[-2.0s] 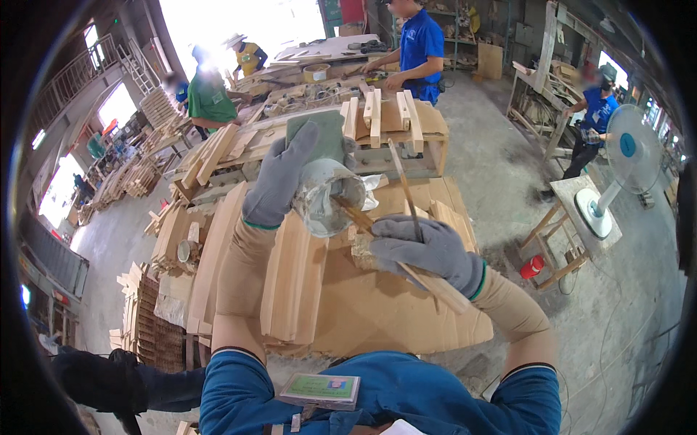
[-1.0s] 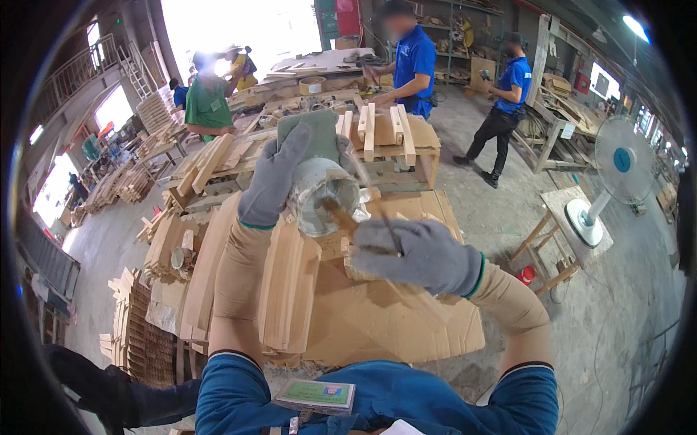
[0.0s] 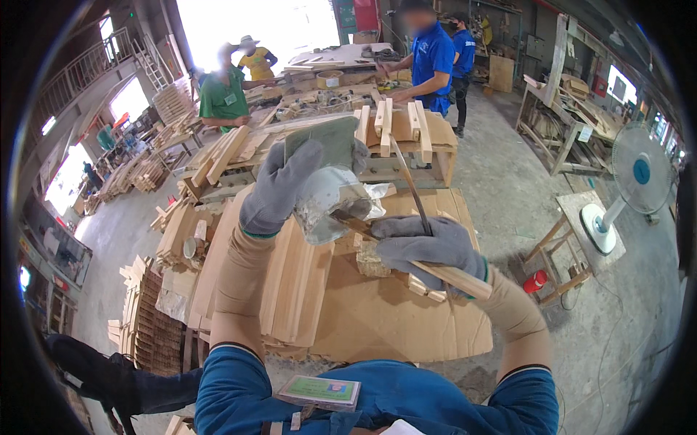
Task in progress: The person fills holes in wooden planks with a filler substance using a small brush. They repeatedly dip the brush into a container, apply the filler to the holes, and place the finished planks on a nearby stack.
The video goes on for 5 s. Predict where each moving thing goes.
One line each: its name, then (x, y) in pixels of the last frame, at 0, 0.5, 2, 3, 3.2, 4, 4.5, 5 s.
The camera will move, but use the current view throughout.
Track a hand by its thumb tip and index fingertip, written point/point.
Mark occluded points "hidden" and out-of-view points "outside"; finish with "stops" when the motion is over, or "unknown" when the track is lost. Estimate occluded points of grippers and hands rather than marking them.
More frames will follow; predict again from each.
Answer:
filler container with green base: (329, 196) (322, 199) (326, 220) (330, 214) (353, 232) (373, 239) stops
flat wooden stirring stick: (414, 259) (404, 242) (406, 257) (433, 256) (436, 251) (422, 269) (338, 224) (374, 194)
thin brush: (412, 187) hidden (404, 217) hidden hidden (445, 263) (425, 252) (441, 269)
left hand: (306, 151)/(321, 136) (286, 182)/(297, 166) (274, 187)/(308, 163) (286, 192)/(300, 183) (334, 201)/(337, 197) (396, 259)/(402, 260) (336, 235)/(341, 231) (369, 199)/(367, 199)
right hand: (396, 267)/(385, 253) (387, 243)/(389, 230) (398, 265)/(397, 252) (435, 253)/(434, 245) (445, 248)/(442, 243) (426, 277)/(421, 265) (413, 254)/(409, 241) (431, 268)/(429, 261)

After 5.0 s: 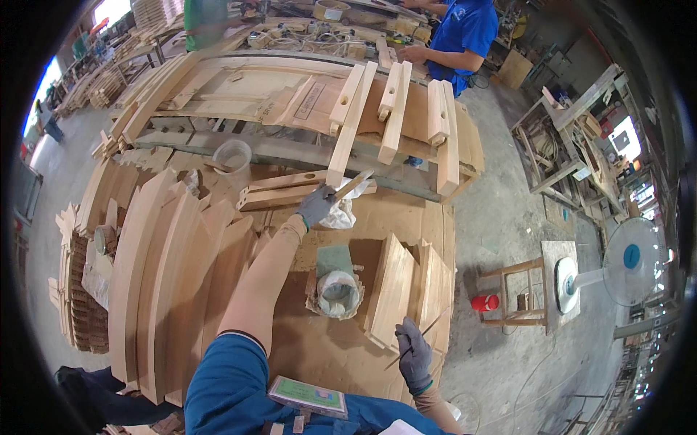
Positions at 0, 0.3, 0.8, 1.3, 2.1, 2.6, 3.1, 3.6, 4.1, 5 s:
flat wooden stirring stick: (346, 189) (340, 222) (313, 251) hidden hidden hidden hidden hidden hidden hidden
thin brush: (414, 343) (409, 335) (415, 357) (368, 404) (293, 409) (365, 406) (383, 397) (418, 372) (384, 336) (338, 357)
long curved wooden plank with holes: (131, 270) (131, 270) (131, 270) (131, 270) (131, 262) (143, 245) (265, 287) (277, 279) (306, 277) (309, 279)
left hand: (337, 196)/(334, 192) (330, 229)/(329, 226) (307, 265)/(298, 251) (226, 397)/(192, 384) (136, 298)/(117, 279) (154, 234)/(144, 206) (262, 335)/(262, 290) (296, 275)/(299, 272) (329, 288)/(325, 267) (332, 294)/(325, 269)
right hand: (401, 336)/(402, 326) (395, 330)/(397, 319) (400, 351)/(401, 339) (360, 395)/(357, 375) (277, 416)/(268, 408) (345, 410)/(347, 402) (365, 397)/(368, 386) (411, 369)/(409, 360) (375, 331)/(380, 325) (332, 353)/(336, 347)

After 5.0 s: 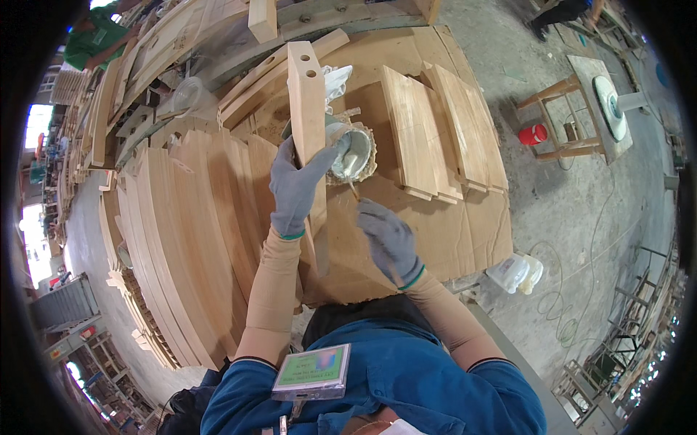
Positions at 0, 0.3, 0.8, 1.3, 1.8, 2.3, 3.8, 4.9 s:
thin brush: (372, 228) (400, 184) (403, 202) (459, 211) (476, 298) (471, 330) (512, 331) (465, 287)
long curved wooden plank with holes: (310, 152) (311, 150) (309, 151) (290, 286) (328, 364) (333, 383) (328, 357) (335, 368)
left hand: (330, 151)/(314, 128) (329, 152)/(313, 130) (328, 152)/(313, 131) (302, 304)/(289, 248) (341, 379)/(331, 309) (349, 392)/(340, 334) (342, 371)/(326, 303) (349, 381)/(327, 315)
right hand: (366, 226)/(364, 216) (387, 182)/(388, 174) (393, 193)/(390, 189) (456, 202)/(457, 200) (463, 293)/(471, 293) (446, 329)/(465, 333) (442, 349)/(464, 339) (362, 353)/(405, 327)

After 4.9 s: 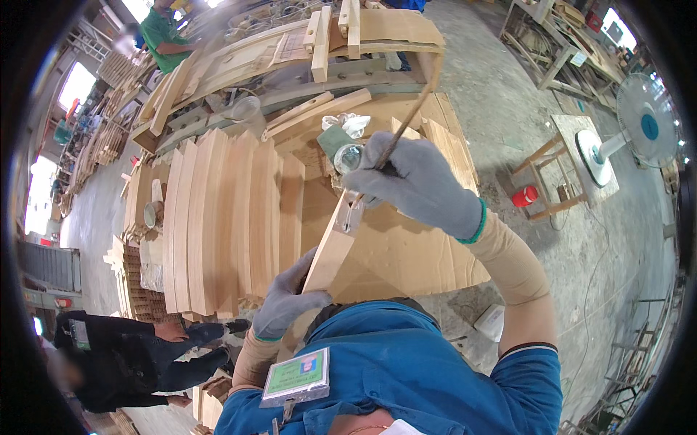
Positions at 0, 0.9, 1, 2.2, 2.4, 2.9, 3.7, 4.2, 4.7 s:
thin brush: (397, 136) (423, 219) (423, 218) (415, 230) (414, 230) (450, 192) hidden hidden hidden
long curved wooden plank with holes: (327, 264) (322, 265) (322, 264) (320, 261) (321, 259) (319, 223) (404, 42) (431, 23) (417, 36)
left hand: (332, 302)/(326, 253) (326, 306)/(330, 259) (326, 305)/(329, 258) (325, 297)/(323, 246) (325, 295)/(324, 244) (326, 254)/(317, 209) (352, 98)/(334, 72) (355, 161)/(358, 146) (430, 204)/(400, 175)
right hand: (355, 177)/(377, 172) (407, 212)/(417, 210) (407, 213)/(417, 210) (408, 229)/(413, 230) (409, 225)/(414, 225) (447, 196)/(445, 173) (408, 148)/(412, 135) (428, 41)/(423, 49) (455, 181)/(466, 174)

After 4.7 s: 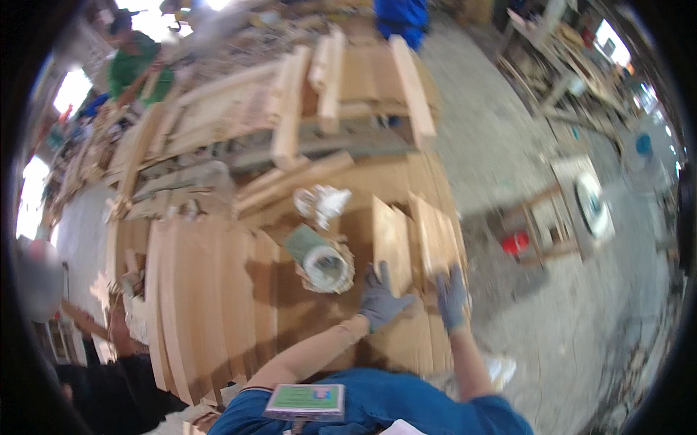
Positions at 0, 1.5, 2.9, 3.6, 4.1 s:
thin brush: hidden (389, 284) (385, 299) (409, 372) (413, 373)
short wooden plank with holes: (389, 241) (309, 260) (295, 270) (303, 392) (308, 400)
left hand: (413, 299)/(383, 263) (322, 277)/(312, 253) (307, 287)/(291, 258) (300, 411)/(307, 366) (308, 419)/(312, 365)
right hand: (443, 276)/(457, 263) (356, 277)/(360, 276) (376, 296)/(376, 293) (410, 358)/(391, 360) (397, 367)/(406, 368)

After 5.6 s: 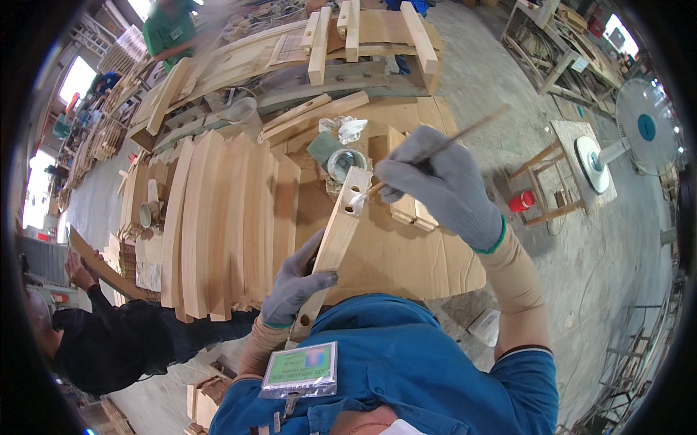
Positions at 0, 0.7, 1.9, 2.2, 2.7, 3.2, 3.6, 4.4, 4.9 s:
thin brush: (430, 154) (422, 144) (452, 206) (430, 227) (436, 222) (432, 221) (430, 232) (418, 235) (421, 236)
short wooden plank with holes: (332, 250) (329, 252) (326, 259) (329, 258) (329, 258) (329, 258) (326, 259) (326, 251) (344, 190)
left hand: (335, 278)/(328, 233) (335, 285)/(324, 234) (322, 298)/(330, 243) (323, 301)/(331, 243) (324, 302)/(332, 242) (322, 302)/(331, 246) (322, 299)/(331, 242) (331, 276)/(330, 225) (348, 197)/(340, 168)
right hand: (389, 174)/(402, 176) (379, 170)/(395, 171) (429, 201)/(446, 202) (403, 221)/(426, 221) (400, 221)/(427, 218) (403, 218)/(424, 224) (399, 228)/(414, 224) (397, 229)/(404, 228) (396, 218)/(400, 182)

